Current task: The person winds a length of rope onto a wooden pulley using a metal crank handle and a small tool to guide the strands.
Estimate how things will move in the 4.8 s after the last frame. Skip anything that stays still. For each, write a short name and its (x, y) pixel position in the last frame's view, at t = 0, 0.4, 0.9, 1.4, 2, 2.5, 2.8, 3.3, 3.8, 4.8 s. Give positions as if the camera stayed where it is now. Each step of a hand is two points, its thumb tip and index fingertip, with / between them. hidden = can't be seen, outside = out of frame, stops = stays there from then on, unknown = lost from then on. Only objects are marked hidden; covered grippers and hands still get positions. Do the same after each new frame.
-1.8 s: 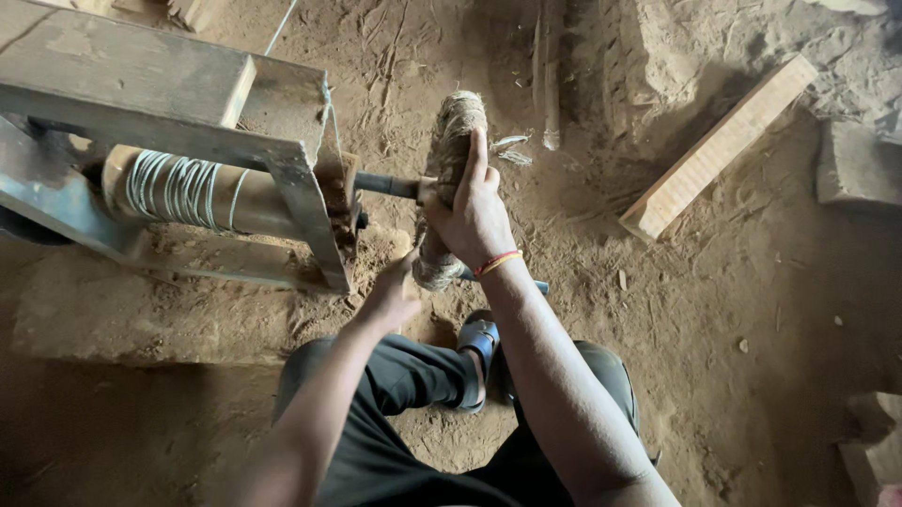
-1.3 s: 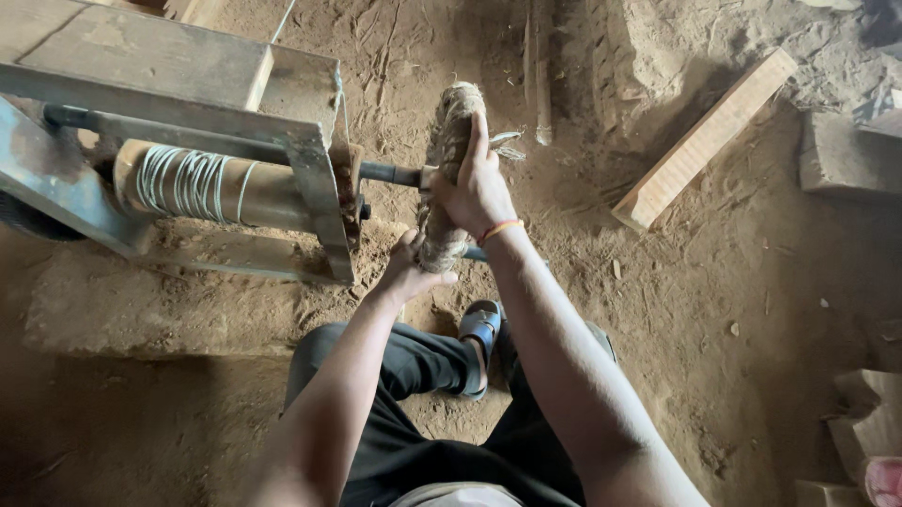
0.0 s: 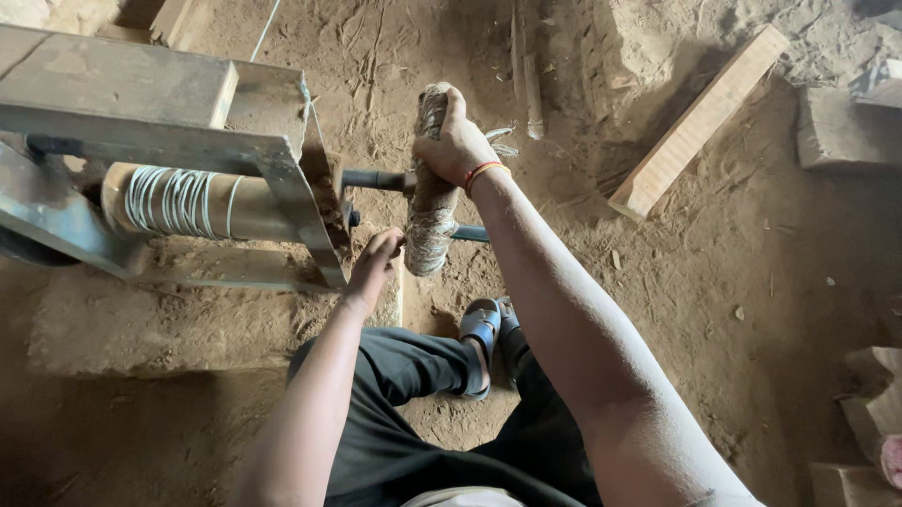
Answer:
left hand: (389, 238)/(397, 228) (422, 223)/(424, 201) (409, 229)/(420, 221) (430, 223)/(430, 202) (421, 216)/(436, 205) (420, 218)/(430, 208) (424, 217)/(433, 206) (422, 210)/(437, 218) (413, 202)/(439, 227) (398, 218)/(431, 240)
right hand: (422, 145)/(461, 86) (413, 142)/(449, 89) (415, 126)/(445, 84) (425, 121)/(449, 95) (420, 113)/(432, 120) (430, 93)/(446, 103) (459, 186)/(491, 149) (463, 158)/(495, 155) (462, 139)/(498, 139) (460, 112)/(495, 120)

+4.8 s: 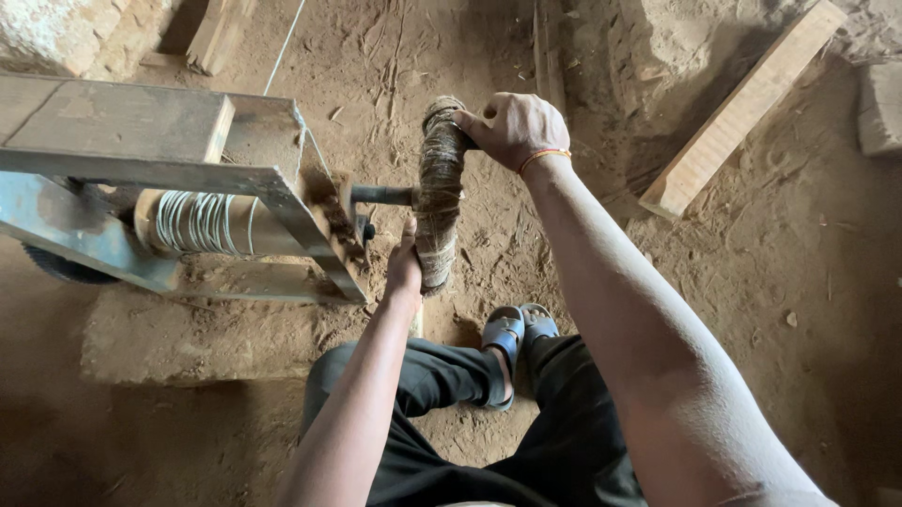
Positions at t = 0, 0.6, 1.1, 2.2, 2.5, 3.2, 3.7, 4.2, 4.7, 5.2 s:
left hand: (404, 224)/(439, 244) (426, 258)/(425, 222) (434, 250)/(431, 260) (458, 264)/(442, 244) (455, 277)/(447, 244) (458, 257)/(447, 254) (461, 233)/(452, 245) (440, 269)/(438, 245) (446, 235)/(441, 245) (448, 225)/(441, 232)
right hand: (455, 116)/(495, 122) (454, 111)/(492, 118) (455, 100)/(495, 108) (458, 92)/(493, 102) (458, 90)/(491, 102) (470, 123)/(491, 112) (475, 128)/(492, 123) (473, 122)/(486, 118) (471, 133)/(484, 136) (470, 137)/(486, 142)

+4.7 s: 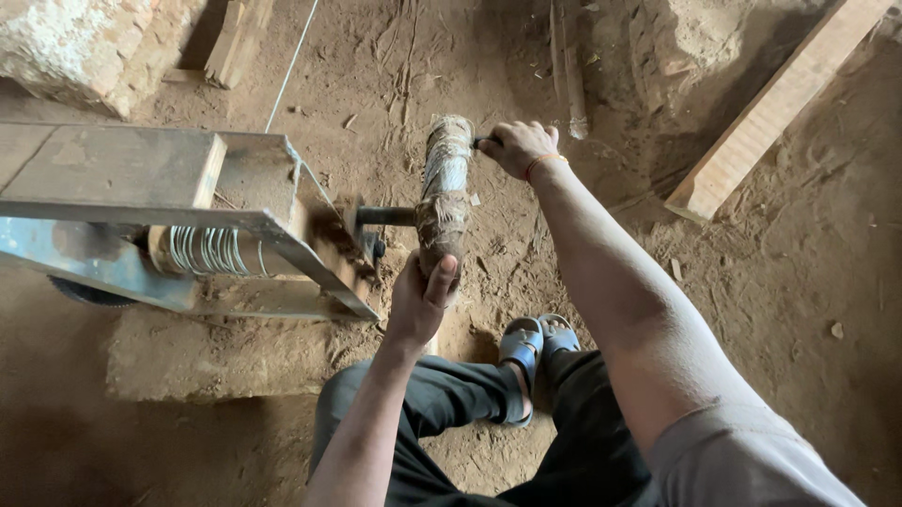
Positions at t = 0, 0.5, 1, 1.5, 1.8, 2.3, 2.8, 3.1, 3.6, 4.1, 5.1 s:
left hand: (449, 263)/(446, 269) (450, 254)/(445, 256) (484, 217)/(421, 148) (470, 198)/(430, 130) (465, 193)/(430, 122) (463, 180)/(440, 131) (462, 168)/(437, 127) (457, 160)/(436, 121) (459, 147)/(446, 133) (460, 147)/(445, 127) (467, 142)/(447, 130)
right hand: (479, 146)/(493, 147) (478, 150)/(495, 154) (478, 154)/(496, 157) (481, 165)/(495, 150) (481, 172)/(496, 147) (480, 183)/(495, 154) (478, 192)/(492, 163) (475, 195)/(491, 171) (474, 208)/(488, 184) (472, 210)/(488, 186) (472, 220)/(486, 193)

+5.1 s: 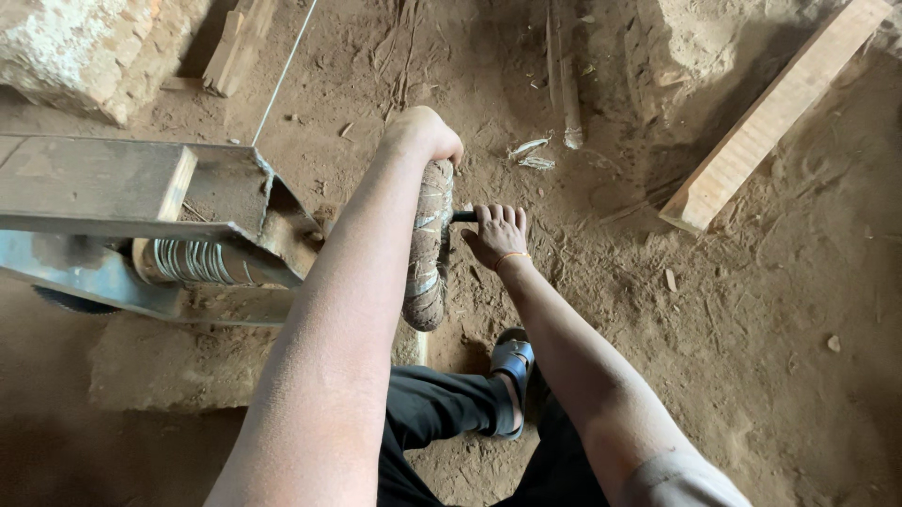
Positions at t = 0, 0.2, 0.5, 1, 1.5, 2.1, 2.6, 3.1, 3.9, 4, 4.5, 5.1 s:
left hand: (451, 159)/(433, 148) (444, 142)/(412, 115) (444, 215)/(407, 147) (433, 200)/(408, 132) (431, 188)/(412, 127) (432, 175)/(413, 126) (432, 161)/(421, 142) (432, 166)/(420, 154) (438, 189)/(415, 136) (442, 219)/(411, 156) (421, 231)/(400, 152) (433, 205)/(408, 135)
right hand: (462, 234)/(476, 207) (462, 235)/(475, 208) (463, 236)/(476, 209) (463, 248)/(475, 223) (460, 257)/(473, 233) (458, 263)/(473, 245) (457, 266)/(473, 257) (450, 276)/(476, 274) (447, 274)/(473, 270) (446, 273)/(474, 271) (446, 281)/(471, 280) (446, 289)/(472, 290)

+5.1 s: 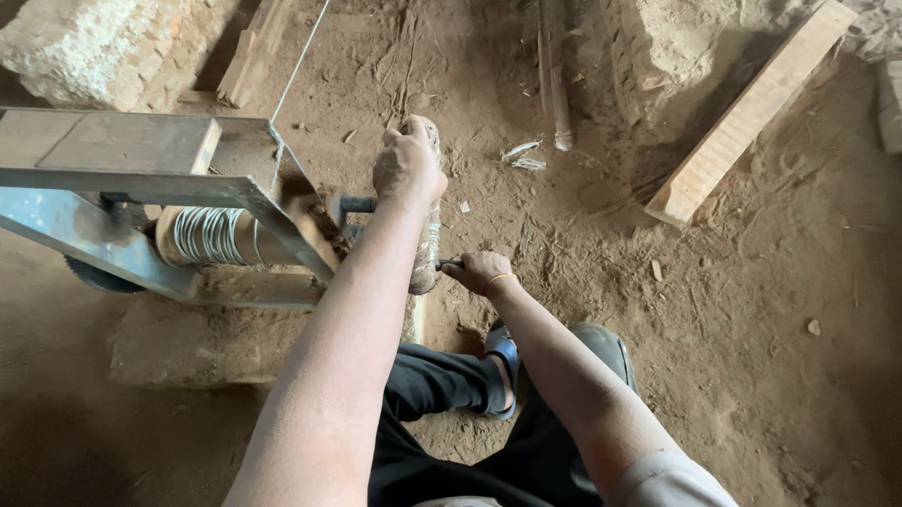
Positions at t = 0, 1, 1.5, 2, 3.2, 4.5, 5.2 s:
left hand: (429, 181)/(406, 119) (429, 178)/(408, 135) (422, 175)/(397, 127) (422, 174)/(400, 136) (416, 159)/(410, 153) (429, 164)/(410, 111) (419, 163)/(403, 124)
right hand: (442, 270)/(467, 273) (433, 277)/(458, 283) (434, 279)/(456, 281) (433, 284)/(456, 287) (433, 288)/(460, 295) stops

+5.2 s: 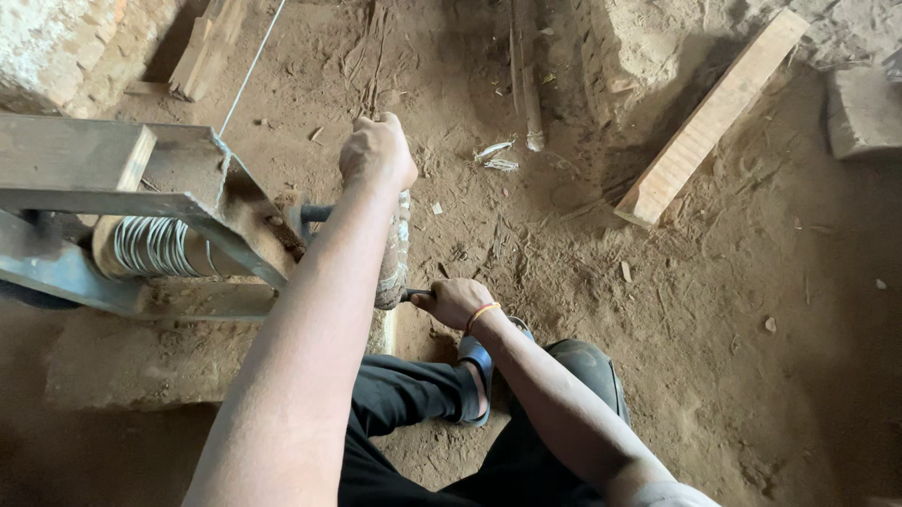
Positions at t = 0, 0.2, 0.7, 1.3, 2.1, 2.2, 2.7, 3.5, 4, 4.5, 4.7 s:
left hand: (391, 167)/(374, 125) (394, 161)/(374, 127) (397, 157)/(379, 131) (394, 154)/(386, 146) (391, 150)/(387, 149) (391, 149)/(386, 148) (402, 148)/(377, 103) (390, 169)/(371, 122) (390, 156)/(386, 151) (403, 158)/(397, 163) (405, 156)/(396, 159)
right hand: (411, 298)/(441, 306) (412, 299)/(441, 306) (412, 298)/(442, 305) (414, 302)/(443, 306) (437, 300)/(459, 304) (439, 302)/(463, 308) (434, 303)/(463, 309) (443, 293)/(454, 291) (457, 267)/(456, 265) (465, 245)/(464, 241) (464, 244)/(465, 241)

